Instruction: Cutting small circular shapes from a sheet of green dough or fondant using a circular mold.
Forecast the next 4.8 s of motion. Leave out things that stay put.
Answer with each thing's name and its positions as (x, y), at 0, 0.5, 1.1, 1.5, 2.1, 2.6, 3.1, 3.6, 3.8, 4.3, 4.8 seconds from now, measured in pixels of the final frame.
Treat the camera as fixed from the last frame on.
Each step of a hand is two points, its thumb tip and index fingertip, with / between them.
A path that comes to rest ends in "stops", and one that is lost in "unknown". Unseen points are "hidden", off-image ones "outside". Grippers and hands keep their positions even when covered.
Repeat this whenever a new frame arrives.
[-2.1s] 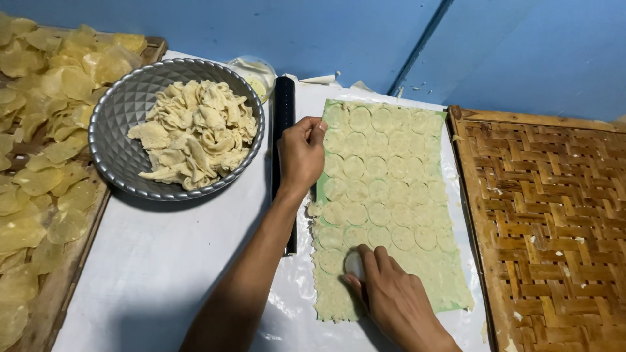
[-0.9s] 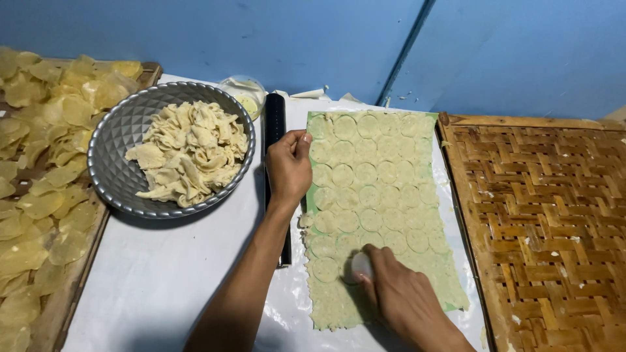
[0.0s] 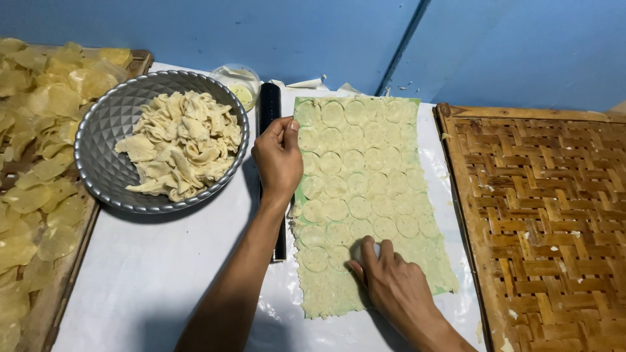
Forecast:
small white round cutter mold: (368, 252) (367, 250) (369, 249) (367, 253) (392, 252) (391, 248) (392, 248) (390, 248) (390, 248) (419, 253) (400, 249)
right hand: (348, 265)/(368, 242) (352, 265)/(362, 243) (353, 262)/(366, 241) (355, 263)/(365, 247) (380, 261)/(389, 246) (375, 261)/(390, 244) (374, 260)/(390, 245) (374, 260)/(389, 246) (375, 258)/(388, 244) (409, 262)/(417, 245) (391, 259)/(397, 242)

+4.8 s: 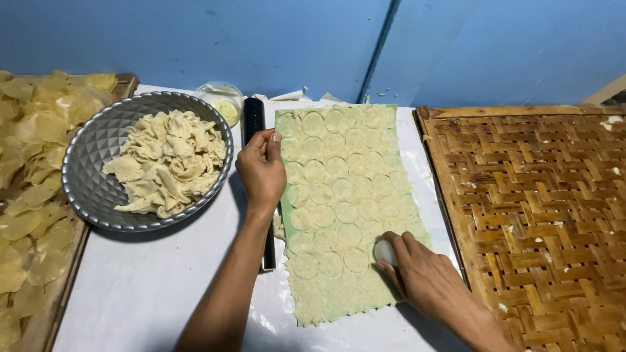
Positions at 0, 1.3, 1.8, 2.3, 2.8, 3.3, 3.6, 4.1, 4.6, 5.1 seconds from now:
small white round cutter mold: (385, 251) (406, 246) (398, 247) (398, 248) (399, 248) (433, 243) (418, 243) (418, 240) (416, 241) (434, 266)
left hand: (277, 135)/(282, 140) (275, 134)/(281, 140) (276, 134)/(282, 140) (276, 134)/(282, 141) (276, 136)/(281, 139) (269, 134)/(273, 130) stops
right hand: (378, 262)/(383, 244) (402, 253)/(412, 237) (385, 252)/(404, 246) (385, 258)/(396, 248) (385, 256)/(395, 248) (427, 251)/(435, 233) (407, 250)/(420, 243) (405, 248)/(421, 240) (402, 249)/(418, 241) (427, 276)/(434, 257)

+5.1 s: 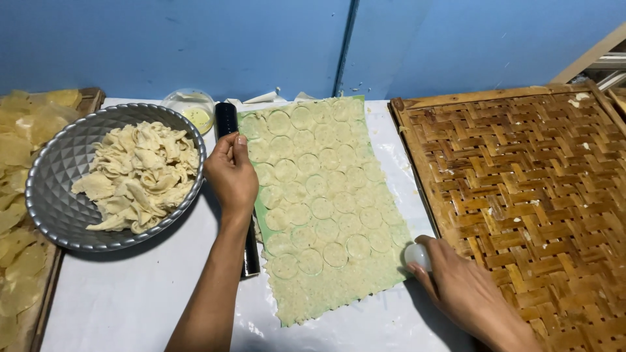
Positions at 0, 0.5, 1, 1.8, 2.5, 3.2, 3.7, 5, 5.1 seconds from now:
small white round cutter mold: (418, 257) (406, 257) (407, 256) (389, 260) (384, 268) (418, 302) (425, 282) (374, 256) (375, 252)
right hand: (411, 268)/(417, 247) (392, 271)/(406, 252) (393, 270)/(407, 252) (373, 269)/(397, 263) (371, 281)/(387, 260) (418, 293)/(416, 295) (433, 277)/(422, 274) (362, 271)/(375, 252) (362, 267)/(378, 252)

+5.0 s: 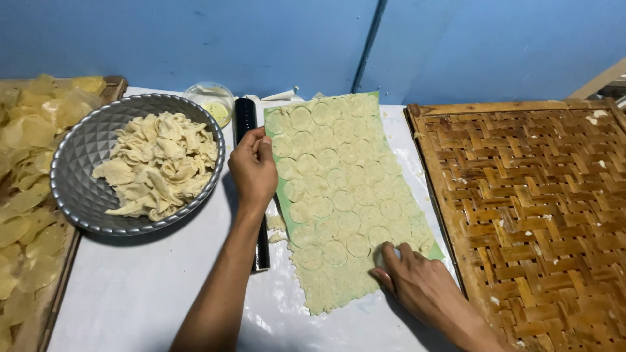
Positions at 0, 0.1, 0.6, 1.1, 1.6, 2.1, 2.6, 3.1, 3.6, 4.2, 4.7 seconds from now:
small white round cutter mold: (385, 257) (386, 254) (388, 257) (368, 268) (366, 264) (367, 268) (346, 274) (343, 276) (347, 273) (317, 281) (318, 277)
right hand: (373, 271)/(386, 253) (372, 268)/(390, 254) (376, 265)/(388, 257) (355, 282)/(370, 263) (352, 275)/(368, 255) (356, 279)/(368, 263) (328, 286)/(351, 271) (331, 292)/(342, 267) (331, 290)/(346, 271) (304, 295)/(325, 271) (306, 292)/(321, 270)

